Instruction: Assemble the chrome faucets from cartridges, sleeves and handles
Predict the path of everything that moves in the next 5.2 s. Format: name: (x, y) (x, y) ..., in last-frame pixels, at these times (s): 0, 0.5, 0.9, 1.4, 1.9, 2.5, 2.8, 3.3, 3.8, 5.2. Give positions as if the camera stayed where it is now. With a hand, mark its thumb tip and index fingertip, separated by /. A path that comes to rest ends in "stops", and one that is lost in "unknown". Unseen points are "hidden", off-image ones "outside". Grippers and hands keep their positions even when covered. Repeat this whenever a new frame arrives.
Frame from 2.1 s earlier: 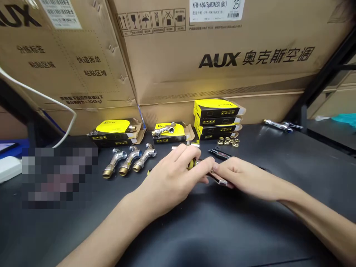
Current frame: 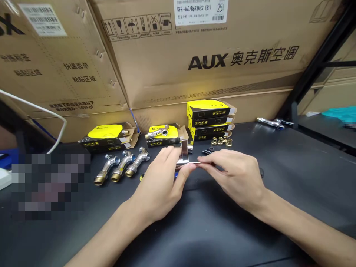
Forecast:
small screwdriver with red and blue handle: (194, 163) (197, 161) (198, 157) (199, 164) (200, 163) (202, 164) (203, 164) stops
chrome lever handle: (184, 155) (183, 153) (175, 151) (183, 165) (170, 157) (184, 164) (190, 157) (207, 141) (207, 151) (197, 147)
yellow faucet cartridge: hidden hidden hidden hidden hidden (178, 164) (180, 160) (181, 155) (174, 171) (170, 175)
left hand: (189, 163)/(185, 167) (189, 162)/(183, 167) (180, 157)/(180, 156) (190, 166)/(190, 165) (180, 158)/(174, 159) (194, 174)/(193, 152) (182, 162)/(187, 149) (183, 160)/(178, 154) (177, 174)/(177, 168) (159, 133)/(155, 132)
right hand: (201, 163)/(200, 165) (199, 163)/(204, 166) (201, 161)/(207, 163) (197, 164)/(199, 166) (203, 164)/(206, 165) (190, 166)/(193, 167) (195, 160)/(198, 160) (213, 140)/(214, 140) (210, 141)/(210, 136) (198, 147)/(197, 142)

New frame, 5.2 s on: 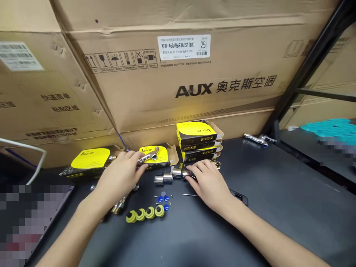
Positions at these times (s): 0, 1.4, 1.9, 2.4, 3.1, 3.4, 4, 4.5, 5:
chrome faucet body: (148, 156) (124, 176) (79, 195) (79, 208) stops
yellow and black faucet box: (91, 162) (91, 162) (91, 162) (91, 162) (91, 162) (91, 162) (95, 160) (130, 166) (127, 154)
chrome faucet body: hidden hidden hidden hidden hidden hidden hidden (150, 176) (176, 162)
left hand: (148, 164)/(145, 160) (127, 180)/(127, 174) (83, 199)/(77, 196) (89, 190)/(77, 190) (160, 164)/(169, 155) (161, 164)/(164, 154) (107, 159)/(86, 152) (142, 177)/(125, 153) (141, 160)/(120, 150)
right hand: (188, 176)/(187, 169) (189, 182)/(187, 177) (189, 182)/(188, 178) (189, 183)/(187, 177) (190, 182)/(188, 177) (189, 183)/(188, 178) (189, 183)/(187, 178) (145, 178)/(152, 171) (187, 171)/(186, 166)

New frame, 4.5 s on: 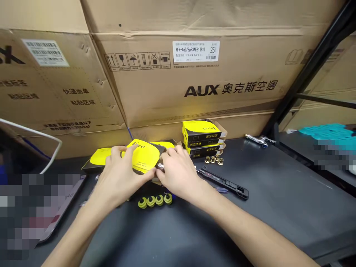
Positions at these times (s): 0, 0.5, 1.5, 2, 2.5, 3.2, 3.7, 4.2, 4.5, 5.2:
yellow and black faucet box: (142, 156) (139, 147) (159, 145) stops
chrome faucet body: (160, 166) (184, 155) (186, 162) (207, 190) hidden hidden (206, 192) (200, 181) (188, 172) (163, 170)
chrome lever handle with blue cap and yellow cartridge: hidden (185, 143) (168, 158) (186, 202) (203, 207) (208, 217) (191, 195) (184, 179) (170, 175) (149, 158)
left hand: (153, 167)/(137, 145) (152, 152)/(131, 143) (182, 164)/(180, 151) (199, 208)/(198, 197) (207, 208)/(207, 196) (218, 222)/(213, 209) (212, 197)/(204, 191) (202, 188)/(194, 180) (187, 175)/(177, 171) (158, 156)/(160, 161)
right hand: (156, 168)/(162, 162) (194, 163)/(194, 159) (192, 174)/(184, 177) (207, 165)/(182, 180) unknown

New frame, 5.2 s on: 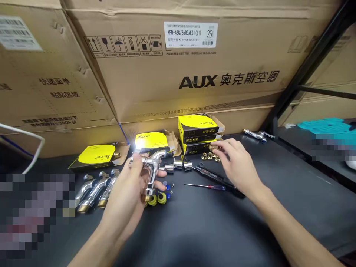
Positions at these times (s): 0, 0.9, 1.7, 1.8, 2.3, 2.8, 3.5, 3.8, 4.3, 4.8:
chrome faucet body: (154, 169) (157, 170) (158, 171) stops
chrome lever handle with blue cap and yellow cartridge: (138, 156) (144, 158) (146, 159) (147, 159) (147, 160) (147, 160) stops
brass retaining nut: (213, 148) (217, 158) (218, 142) (213, 145) (202, 162) (198, 159) (192, 155) stops
brass retaining nut: hidden hidden hidden hidden hidden hidden (215, 147) (214, 149) (213, 152) (212, 155)
left hand: (147, 154)/(151, 159) (160, 164)/(155, 159) (162, 164)/(156, 158) (162, 164)/(157, 159) stops
right hand: (214, 152)/(210, 148) (216, 162)/(214, 160) (218, 141)/(208, 145) (214, 144)/(206, 148) (202, 163)/(200, 161) (203, 162)/(201, 159) (217, 141)/(213, 142) (216, 143)/(213, 144) (207, 155)/(206, 157) (213, 151)/(214, 154)

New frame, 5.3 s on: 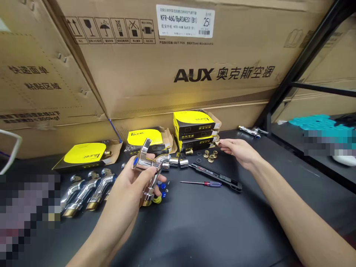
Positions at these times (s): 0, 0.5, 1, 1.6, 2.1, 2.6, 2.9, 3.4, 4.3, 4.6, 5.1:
brass retaining nut: (189, 151) (189, 151) (189, 151) (189, 151) (189, 151) (192, 150) (195, 150) (199, 149) (201, 154) (202, 155) (202, 158)
brass retaining nut: (217, 142) (212, 147) (215, 154) (222, 146) (200, 154) hidden hidden hidden hidden hidden hidden
right hand: (219, 141)/(214, 145) (212, 147)/(212, 149) (216, 148)/(217, 156) (223, 141)/(221, 150) (199, 150)/(198, 152) (194, 153)/(190, 154) (189, 154)/(187, 157) (202, 145)/(199, 146) (198, 159)/(197, 158) (203, 157)/(201, 153) (210, 157)/(211, 156)

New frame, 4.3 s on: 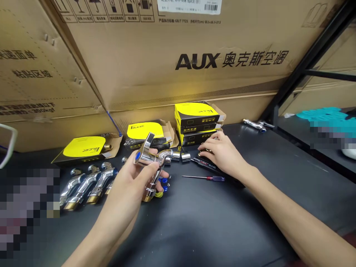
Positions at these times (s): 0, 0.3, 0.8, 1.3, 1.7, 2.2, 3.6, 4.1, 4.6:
chrome faucet body: (158, 165) (158, 166) (158, 166) (164, 168) (168, 170) (157, 166) (141, 159) (103, 146) (85, 166)
chrome lever handle with blue cap and yellow cartridge: (145, 153) (145, 153) (145, 154) (164, 158) (189, 169) (174, 162) (188, 161) (185, 168) (183, 173)
left hand: (162, 160)/(157, 154) (163, 160)/(156, 155) (163, 161)/(157, 155) (171, 168)/(166, 150) (178, 176)/(174, 160) (167, 162)/(166, 162) (147, 154)/(159, 149) (115, 151)/(106, 143) unknown
right hand: (200, 153)/(199, 152) (206, 152)/(203, 147) (213, 151)/(213, 151) (207, 145)/(206, 146) (184, 169)/(182, 161) (180, 187)/(170, 187) (192, 162)/(188, 155) (189, 167)/(186, 162) (183, 173)/(182, 167)

